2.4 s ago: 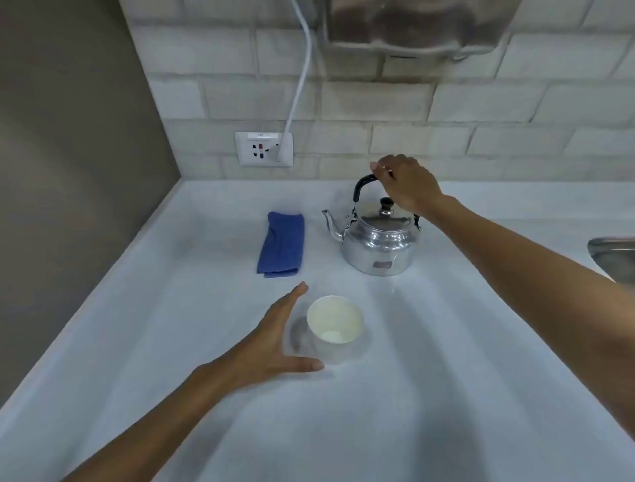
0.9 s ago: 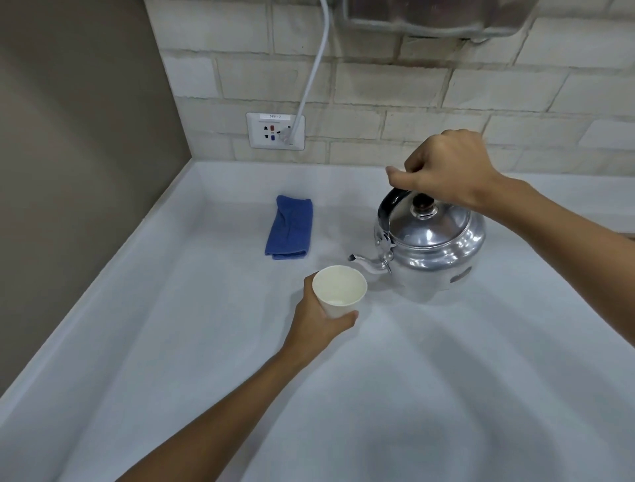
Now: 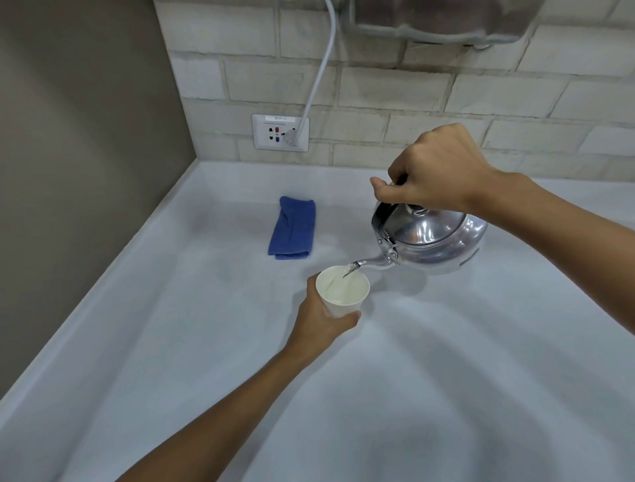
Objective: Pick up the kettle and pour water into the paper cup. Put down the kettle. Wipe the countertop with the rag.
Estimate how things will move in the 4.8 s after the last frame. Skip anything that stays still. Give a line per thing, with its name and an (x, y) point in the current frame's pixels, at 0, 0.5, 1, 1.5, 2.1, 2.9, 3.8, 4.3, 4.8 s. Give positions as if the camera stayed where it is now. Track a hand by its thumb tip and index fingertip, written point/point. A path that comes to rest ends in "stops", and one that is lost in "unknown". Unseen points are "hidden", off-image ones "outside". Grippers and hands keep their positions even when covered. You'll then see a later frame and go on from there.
silver kettle with black handle: (431, 229) (434, 225) (437, 220) (440, 217) (441, 214) (433, 231) (385, 216) stops
left hand: (360, 316)/(332, 277) (361, 316)/(333, 276) (361, 316)/(331, 276) (360, 315)/(332, 276) (359, 316)/(331, 277) (360, 316)/(331, 276) (359, 317)/(330, 274) (359, 317)/(333, 276) (269, 273)/(257, 240)
right hand: (377, 176)/(423, 187) (379, 172)/(425, 180) (383, 166)/(428, 175) (384, 162)/(429, 171) (386, 157)/(432, 169) (389, 164)/(430, 181) (388, 146)/(404, 157) (384, 148)/(398, 171) (382, 284)/(400, 263)

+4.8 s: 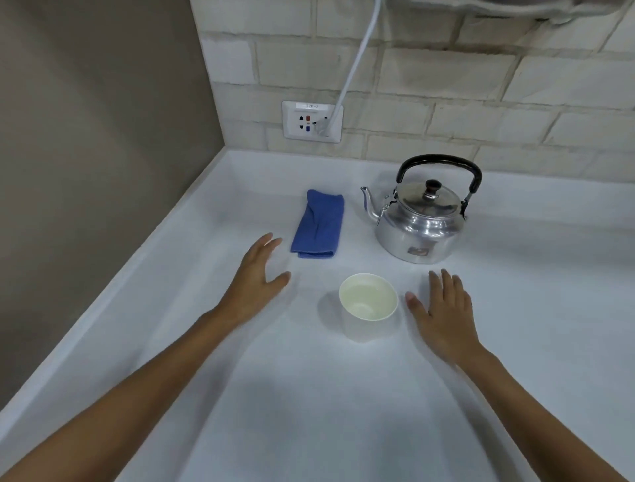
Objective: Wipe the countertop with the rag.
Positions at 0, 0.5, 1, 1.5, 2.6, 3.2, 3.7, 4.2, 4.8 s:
folded blue rag: (319, 225) (323, 224) (322, 278) (302, 267) (268, 352) (278, 394) (332, 423) (331, 419) (428, 353)
left hand: (289, 273)/(280, 237) (337, 218)/(325, 201) (335, 278)/(345, 257) (317, 262)/(316, 240) (289, 342)/(283, 308) (303, 391)/(298, 357) (314, 358)/(308, 318) (284, 330)/(271, 297) (283, 330)/(271, 298)
right hand: (411, 294)/(434, 272) (406, 301)/(430, 275) (407, 302)/(430, 276) (406, 301)/(429, 276) (405, 302)/(430, 278) (405, 302)/(430, 278) (421, 313)/(439, 290) (302, 406)/(323, 371) (409, 337)/(418, 301)

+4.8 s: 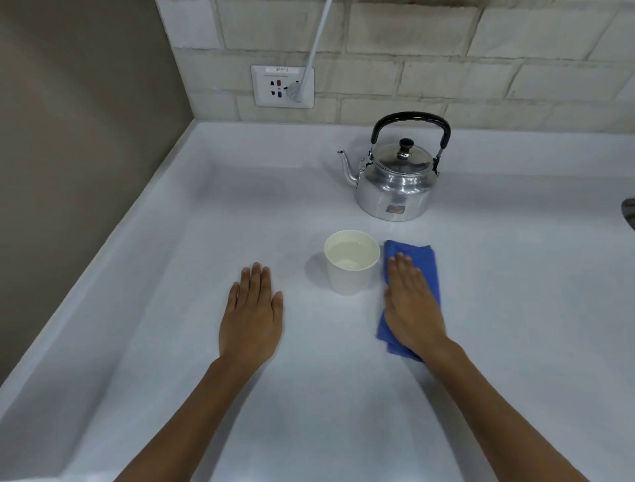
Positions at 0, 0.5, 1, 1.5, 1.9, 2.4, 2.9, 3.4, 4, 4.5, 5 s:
folded blue rag: (410, 298) (428, 274) (414, 264) (424, 304) (464, 306) (393, 359) (396, 359) (323, 371) (296, 312) (285, 243) (294, 230)
left hand: (274, 292)/(260, 264) (277, 293)/(261, 265) (278, 292)/(261, 265) (275, 291)/(260, 263) (276, 291)/(262, 263) (275, 291)/(259, 263) (422, 348)/(404, 309) (343, 356)/(329, 334) (313, 303)/(308, 270) (301, 232)/(292, 210) (308, 226)/(312, 203)
right hand: (392, 286)/(399, 253) (411, 259)/(414, 233) (400, 256)/(389, 232) (408, 297)/(402, 265) (445, 300)/(448, 267) (374, 328)/(377, 293) (426, 280)/(430, 255) stops

